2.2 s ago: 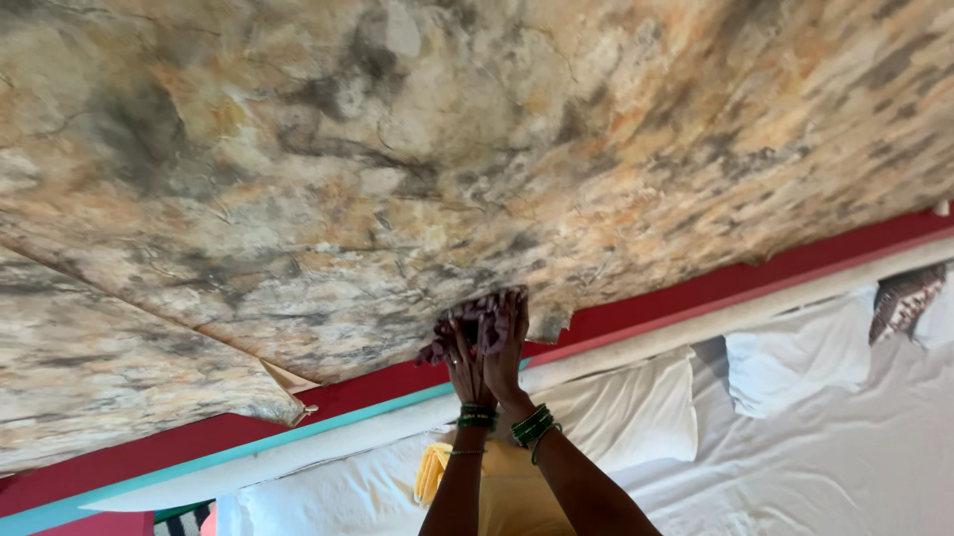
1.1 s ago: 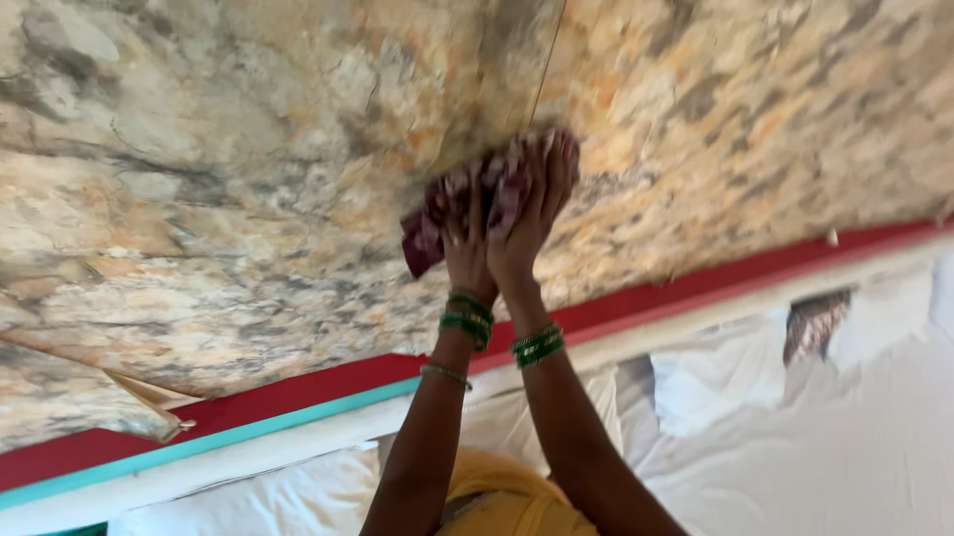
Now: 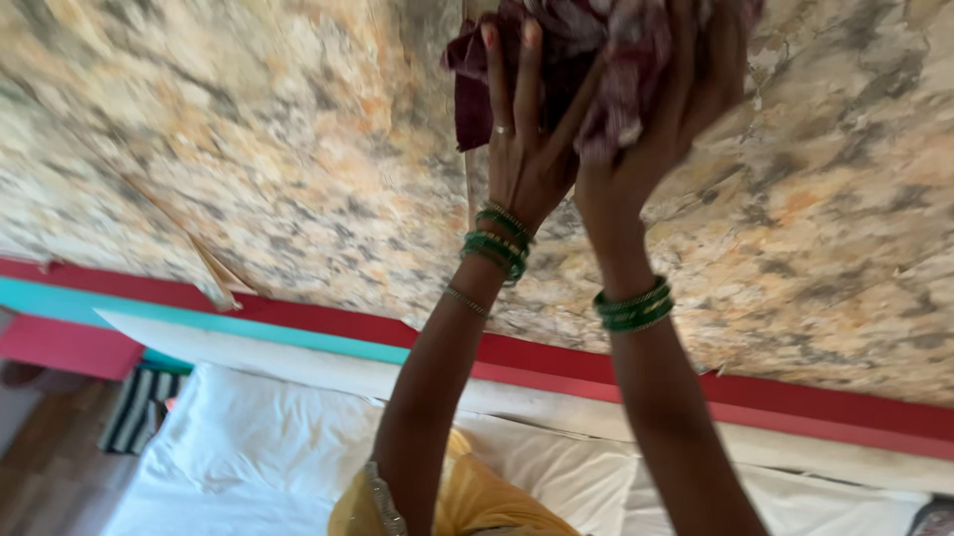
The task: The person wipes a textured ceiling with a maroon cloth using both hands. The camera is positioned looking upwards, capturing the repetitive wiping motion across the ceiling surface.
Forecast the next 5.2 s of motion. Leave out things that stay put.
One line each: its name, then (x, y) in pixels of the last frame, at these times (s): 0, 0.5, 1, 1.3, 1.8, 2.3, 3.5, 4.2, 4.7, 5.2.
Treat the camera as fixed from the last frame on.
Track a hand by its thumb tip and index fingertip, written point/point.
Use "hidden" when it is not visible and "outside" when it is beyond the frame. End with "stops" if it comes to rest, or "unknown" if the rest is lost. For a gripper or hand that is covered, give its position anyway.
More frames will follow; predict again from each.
maroon patterned cloth: (589, 67) (589, 132) (607, 241) (628, 108) (518, 149) (477, 268) (565, 302) (619, 204) (599, 334) (575, 328)
left hand: (570, 105)/(597, 62) (593, 199)/(579, 152) (597, 285)/(604, 244) (624, 183)/(598, 129) (551, 225)/(510, 183) (525, 308)/(501, 277) (546, 330)/(560, 308) (616, 269)/(616, 220) (608, 362)/(597, 322) (567, 344)/(563, 312)
right hand: (596, 110)/(667, 17) (567, 141)/(601, 83) (607, 241)/(635, 204) (607, 117)/(643, 47) (486, 171)/(469, 112) (461, 289)/(445, 254) (557, 286)/(613, 274) (627, 202)/(662, 153) (600, 328)/(641, 303) (579, 330)/(615, 298)

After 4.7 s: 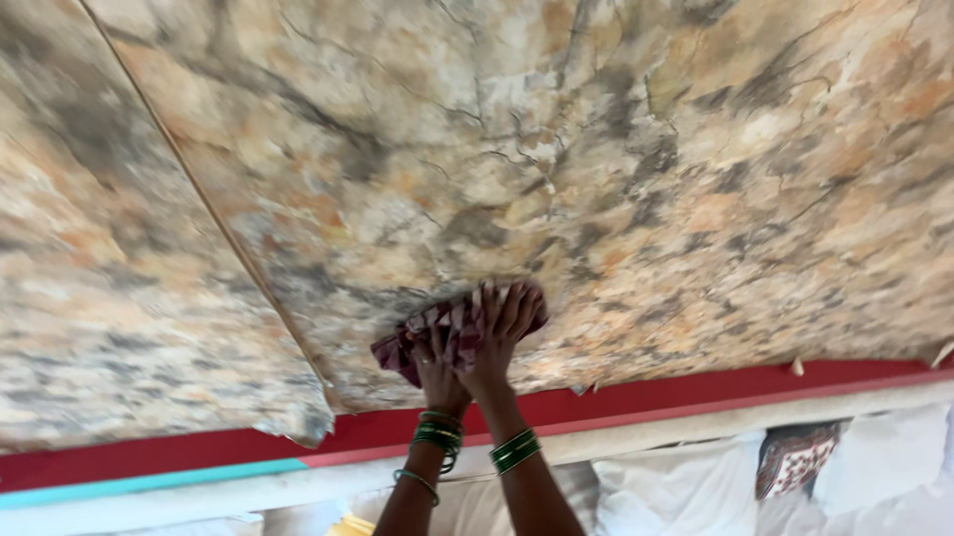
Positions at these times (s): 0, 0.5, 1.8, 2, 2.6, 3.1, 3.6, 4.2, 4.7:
maroon patterned cloth: (459, 328) (429, 328) (445, 370) (451, 351) (419, 264) (448, 325) (452, 359) (423, 345) (384, 268)
left hand: (482, 352)/(463, 317) (436, 344)/(423, 315) (448, 394)/(445, 364) (458, 374)/(450, 345) (459, 309)/(410, 267) (470, 348)/(449, 316) (465, 385)/(456, 354) (437, 372)/(430, 344) (423, 334)/(406, 312)
right hand: (451, 323)/(476, 290) (422, 329)/(447, 291) (442, 363)/(484, 337) (444, 349)/(498, 315) (350, 308)/(384, 227) (407, 329)/(438, 290) (437, 350)/(467, 327) (406, 335)/(455, 316) (343, 279)/(312, 239)

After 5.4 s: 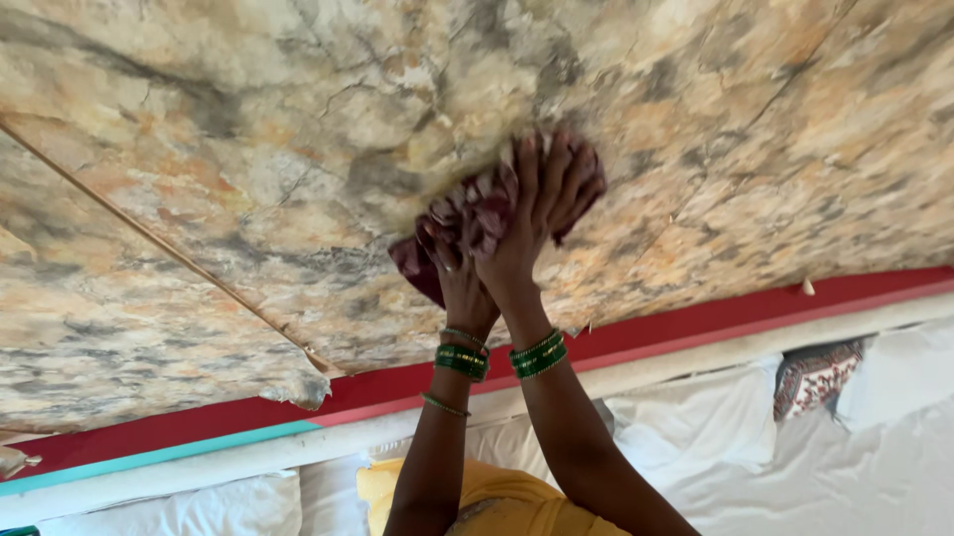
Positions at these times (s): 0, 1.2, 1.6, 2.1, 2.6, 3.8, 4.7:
maroon patterned cloth: (495, 208) (423, 306) (351, 280) (239, 182) (252, 214) (519, 293) (504, 327)
left hand: (514, 258)/(498, 216) (411, 337)/(421, 315) (348, 318)/(361, 284) (294, 264)/(242, 214) (353, 304)/(310, 268) (492, 327)/(501, 301) (486, 352)/(502, 329)
right hand: (474, 199)/(524, 147) (417, 295)/(462, 279) (351, 271)/(402, 251) (165, 172)/(171, 116) (149, 232)/(108, 172) (504, 269)/(569, 245) (517, 310)/(536, 305)

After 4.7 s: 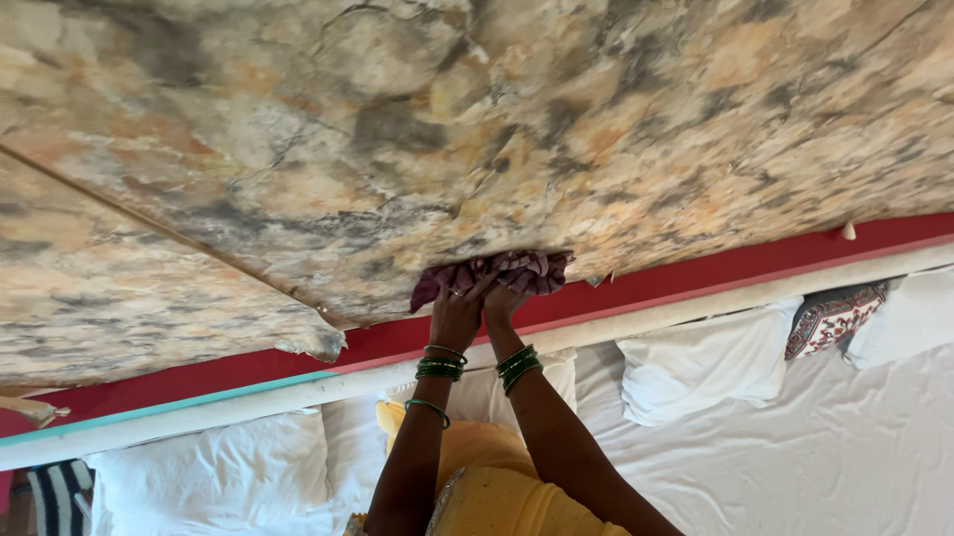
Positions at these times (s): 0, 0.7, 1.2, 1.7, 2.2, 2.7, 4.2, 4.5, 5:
maroon patterned cloth: (495, 275) (466, 251) (435, 222) (461, 273) (466, 279) (458, 221) (539, 243) (490, 211) (441, 168)
left hand: (476, 302)/(492, 278) (459, 285)/(468, 251) (462, 269)/(423, 232) (474, 312)/(461, 273) (472, 316)/(469, 278) (490, 253)/(449, 215) (535, 267)/(518, 234) (499, 234)/(476, 201) (503, 220)/(457, 176)
right hand: (508, 259)/(528, 253) (495, 245)/(510, 243) (399, 226)/(446, 174) (445, 258)/(507, 239) (474, 270)/(493, 254) (425, 226)/(461, 172) (527, 229)/(604, 194) (449, 198)/(524, 146) (363, 181)/(387, 103)

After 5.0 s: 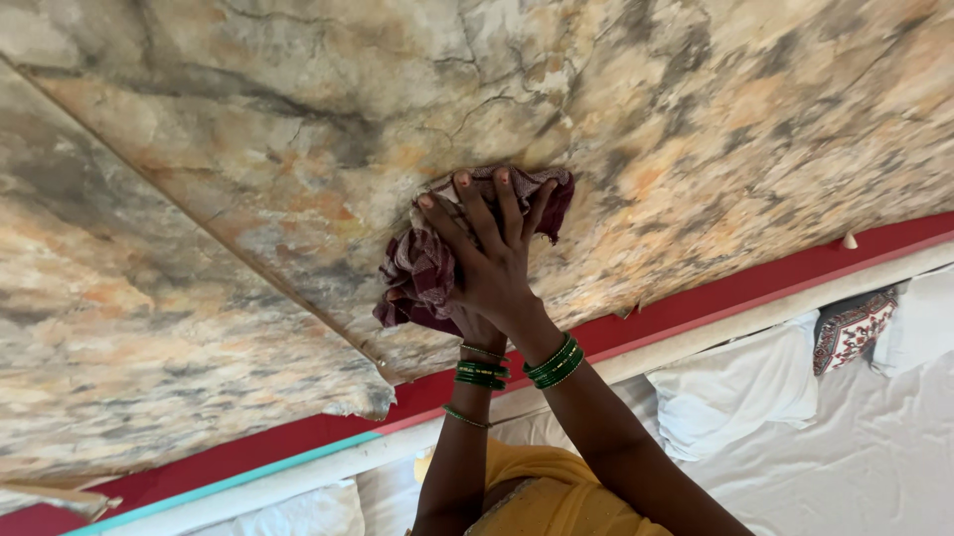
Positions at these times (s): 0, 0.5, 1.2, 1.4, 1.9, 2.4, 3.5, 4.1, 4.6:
maroon patterned cloth: (465, 241) (584, 208) (575, 258) (568, 268) (524, 284) (425, 254) (397, 183) (560, 239) (590, 286)
left hand: (519, 276)/(475, 244) (586, 256)/(566, 210) (559, 294)/(561, 268) (553, 294)/(561, 262) (505, 309)/(520, 275) (430, 290)/(393, 273) (460, 263)/(426, 229) (536, 297)/(526, 272) (552, 323)/(554, 306)
right hand: (409, 266)/(427, 202) (572, 184)/(643, 119) (557, 264)/(563, 247) (553, 273)/(560, 258) (524, 282)/(542, 267) (395, 254)/(440, 213) (327, 196)/(333, 135) (545, 213)/(635, 167) (585, 267)/(668, 248)

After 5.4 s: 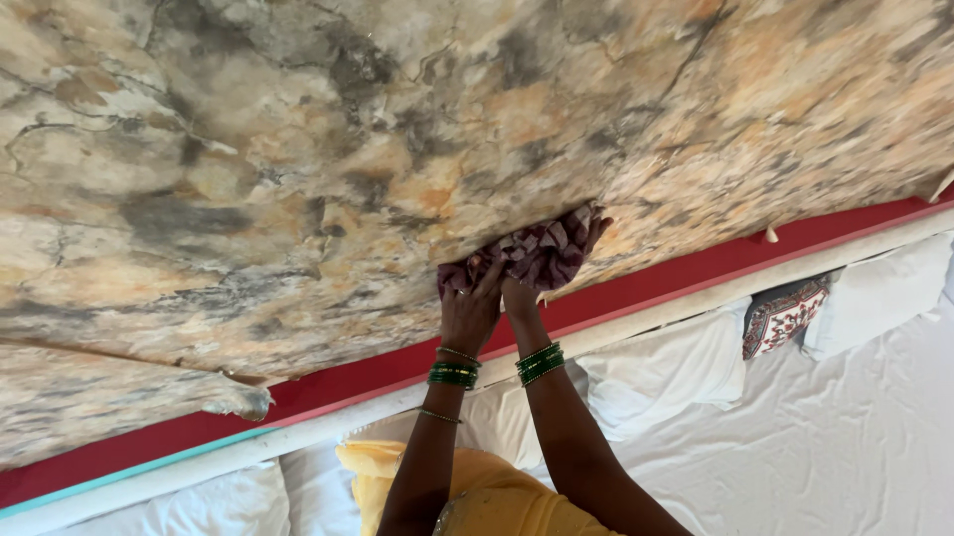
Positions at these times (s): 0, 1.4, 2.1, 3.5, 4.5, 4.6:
maroon patterned cloth: (526, 255) (351, 273) (357, 279) (456, 267) (496, 283) (491, 285)
left hand: (493, 292)/(499, 269) (404, 296)/(381, 272) (428, 304)/(403, 278) (454, 297)/(441, 266) (465, 311)/(480, 292) (461, 312)/(478, 293)
right hand: (517, 243)/(559, 223) (297, 285)/(295, 251) (339, 284)/(298, 263) (450, 258)/(478, 243) (516, 266)/(531, 256) (518, 269)/(528, 261)

